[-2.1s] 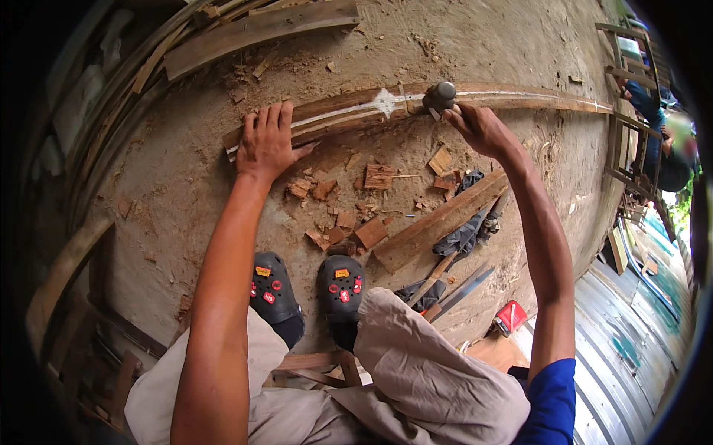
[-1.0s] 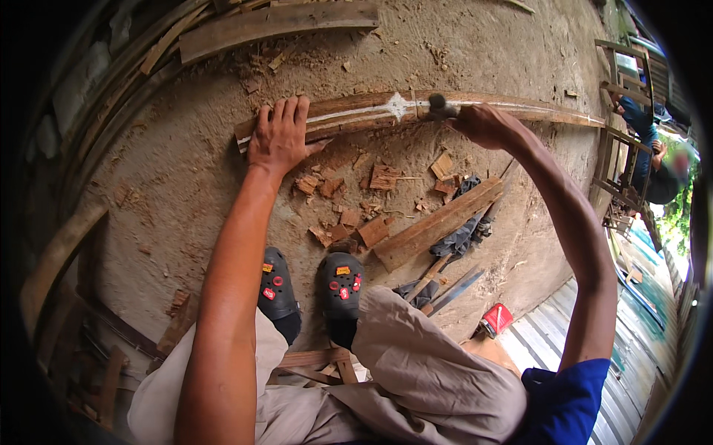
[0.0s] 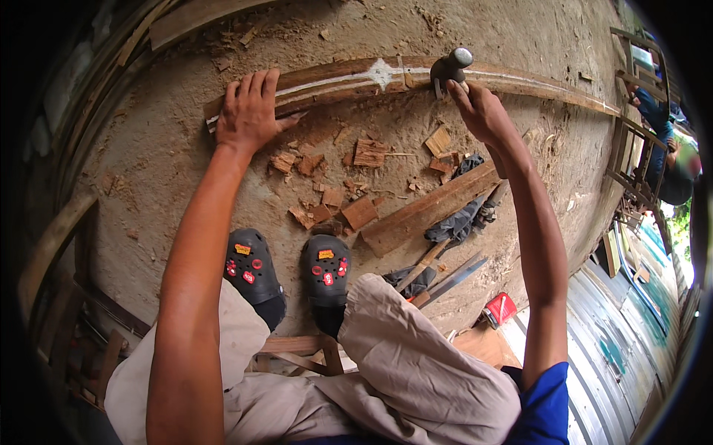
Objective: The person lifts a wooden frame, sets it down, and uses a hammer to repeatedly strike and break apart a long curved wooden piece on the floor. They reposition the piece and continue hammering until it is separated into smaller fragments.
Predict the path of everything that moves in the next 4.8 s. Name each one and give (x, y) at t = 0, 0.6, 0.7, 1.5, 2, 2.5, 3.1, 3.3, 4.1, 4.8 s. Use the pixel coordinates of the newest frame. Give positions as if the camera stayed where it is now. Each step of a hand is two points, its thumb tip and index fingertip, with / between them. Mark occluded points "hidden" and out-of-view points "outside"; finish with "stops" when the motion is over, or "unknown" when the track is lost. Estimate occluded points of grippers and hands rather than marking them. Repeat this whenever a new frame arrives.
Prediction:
claw hammer with wooden handle: (458, 86) (462, 114) (461, 117) (465, 119) (493, 122) (474, 134) (460, 127) (457, 141) (463, 137) (489, 145)
right hand: (449, 85)/(460, 103) (449, 112)/(451, 111) (445, 111)/(449, 111) (450, 123)/(453, 122) (496, 129)/(492, 125) (458, 134)/(461, 143) (454, 110)/(460, 130) (463, 106)/(464, 122) (465, 103)/(457, 112) (487, 115)/(477, 129)

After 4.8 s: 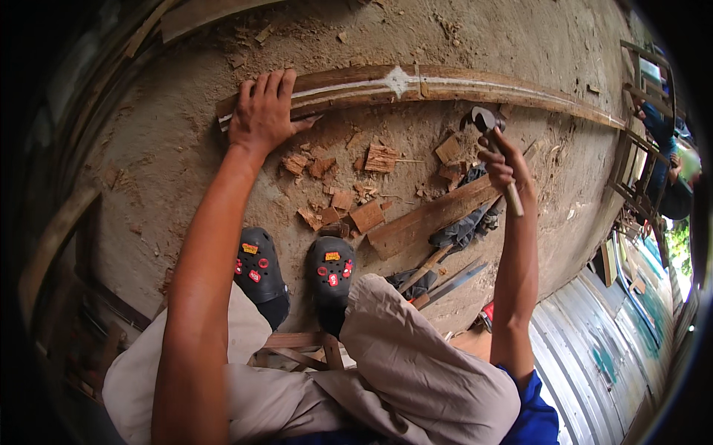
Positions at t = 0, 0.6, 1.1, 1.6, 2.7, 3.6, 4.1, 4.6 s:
claw hammer with wooden handle: (497, 156) (448, 195) (465, 281) (524, 424) (447, 188) (399, 221) stops
long wooden plank with white stripe: (462, 83) (474, 89) (560, 193) (560, 193) (478, 81) (455, 75) (446, 89) (445, 93)
left hand: (312, 122)/(292, 71) (311, 113)/(298, 61) (422, 233)/(439, 199) (515, 435)/(537, 426) (331, 146)/(338, 101) (336, 110)/(319, 58) (336, 123)/(341, 89) (357, 128)/(385, 86)
right hand: (497, 127)/(487, 139) (451, 162)/(436, 183) (487, 250)/(455, 265) (555, 430)/(522, 426) (439, 185)/(431, 201) (386, 224)/(382, 222) stops

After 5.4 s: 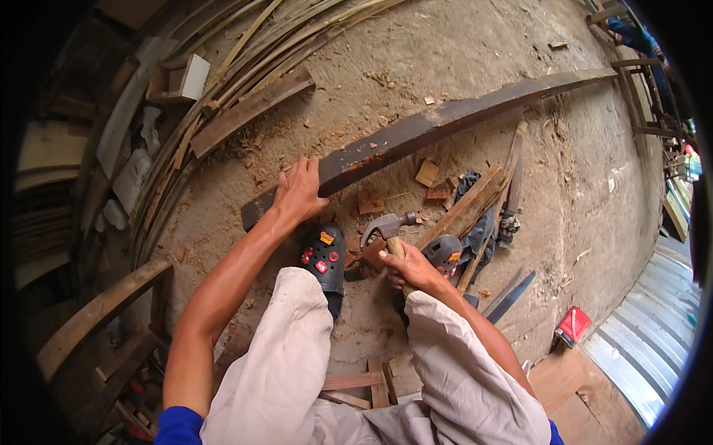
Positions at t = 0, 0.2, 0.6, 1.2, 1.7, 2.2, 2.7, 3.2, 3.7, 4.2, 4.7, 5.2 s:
claw hammer with wooden handle: (396, 247) (394, 246) (393, 246) (392, 247) (389, 245) (388, 245) (387, 246) (395, 249) (394, 246) (392, 245) (450, 216) (554, 131)
long wooden plank with white stripe: (421, 126) (418, 114) (416, 116) (424, 121) (430, 143) (425, 136) (425, 138) (406, 145) (406, 145) (406, 145) (425, 148) (427, 148)
left hand: (327, 200)/(314, 161) (321, 189)/(299, 148) (315, 184)/(295, 148) (314, 196)/(300, 166) (320, 210)/(313, 181) (315, 200)/(309, 174) (316, 202)/(311, 174) (251, 190)/(250, 184) (286, 220)/(277, 215) (316, 201)/(300, 170) (314, 213)/(313, 186) (321, 227)/(321, 196)
right hand: (379, 253)/(384, 253) (378, 253)/(386, 254) (377, 253)/(384, 254) (376, 253)/(376, 255) (374, 252)/(378, 256) (372, 254)/(374, 254) (372, 253)/(374, 255) (381, 253)/(385, 255) (381, 252)/(386, 253) (375, 253)/(382, 254) (441, 216)/(437, 216) (543, 138)/(555, 126)

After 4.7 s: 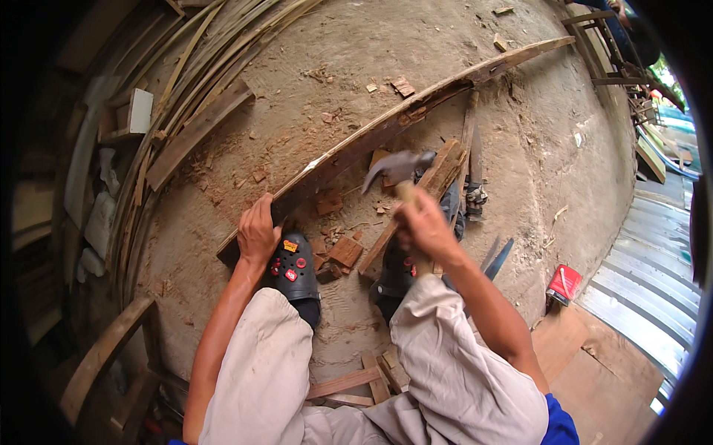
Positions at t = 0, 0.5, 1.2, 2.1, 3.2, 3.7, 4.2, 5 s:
claw hammer with wooden handle: (409, 200) (505, 94) (460, 116) (459, 112) (426, 182) (378, 217) (361, 220) (388, 158)
long wooden plank with white stripe: (374, 136) (377, 136) (375, 131) (375, 128) (315, 128) (369, 145) (356, 154) (335, 173)
left hand: (276, 223)/(269, 196) (285, 235)/(278, 205) (277, 227)/(273, 198) (271, 222)/(267, 192) (246, 193)/(240, 154) (248, 260)/(232, 226) (257, 217)/(243, 197) (260, 219)/(253, 213)
right hand: (398, 203)/(396, 204) (495, 103)/(506, 89) (452, 130)/(456, 111) (450, 124)/(460, 105) (426, 198)/(430, 174) (374, 255)/(374, 220) (363, 242)/(359, 219) (444, 123)/(437, 131)

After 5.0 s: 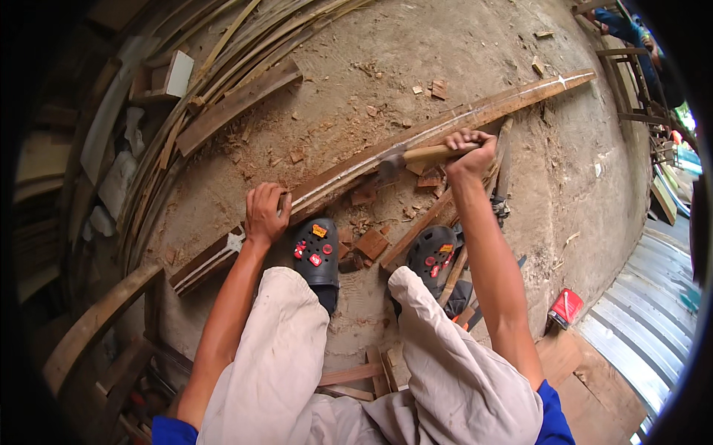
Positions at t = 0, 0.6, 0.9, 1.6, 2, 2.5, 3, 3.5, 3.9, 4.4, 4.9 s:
claw hammer with wooden handle: (426, 156) (418, 162) (447, 139) (429, 138) (372, 175) (419, 149) (415, 143) (404, 190) (408, 143) (408, 123) (411, 126)
right hand: (483, 131)/(475, 138) (473, 126)/(465, 136) (504, 115)/(495, 122) (479, 100)/(472, 105) (354, 161)/(362, 177) (465, 102)/(461, 112) (429, 95)/(428, 113) (416, 151)/(417, 176) (422, 91)/(421, 103) (413, 74)/(416, 85) (436, 82)/(434, 93)

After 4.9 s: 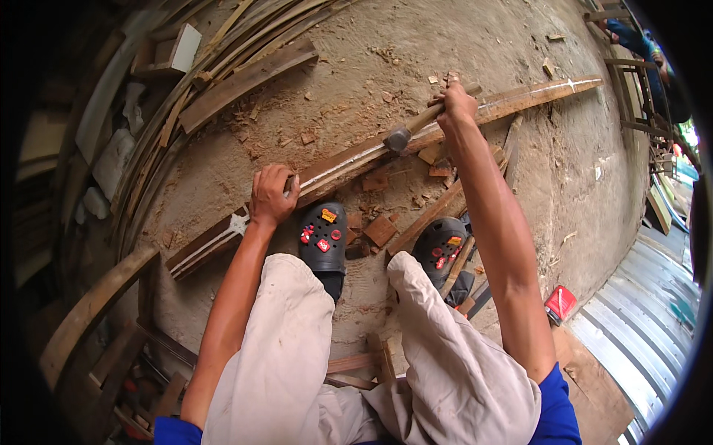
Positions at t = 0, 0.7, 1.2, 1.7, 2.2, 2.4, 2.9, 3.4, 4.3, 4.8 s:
claw hammer with wooden handle: (424, 118) (433, 128) (423, 125) (421, 121) (396, 105) (414, 113) (443, 147) (448, 170) (533, 216) (472, 182)
left hand: (296, 178)/(291, 173) (295, 180)/(290, 175) (295, 180)/(290, 175) (294, 180)/(289, 176) (295, 180)/(288, 176) (294, 181)/(289, 175) (298, 184)/(291, 179) (302, 182)/(292, 178) (295, 171)/(288, 168) (282, 167)/(277, 172)
right hand: (453, 77)/(449, 87) (435, 68)/(438, 95) (392, 66)/(404, 86) (373, 73)/(389, 89) (355, 78)/(367, 85) (392, 98)/(400, 108) (445, 132)/(455, 149) (492, 147)/(490, 165) (594, 230)/(585, 241) (481, 141)/(485, 163)

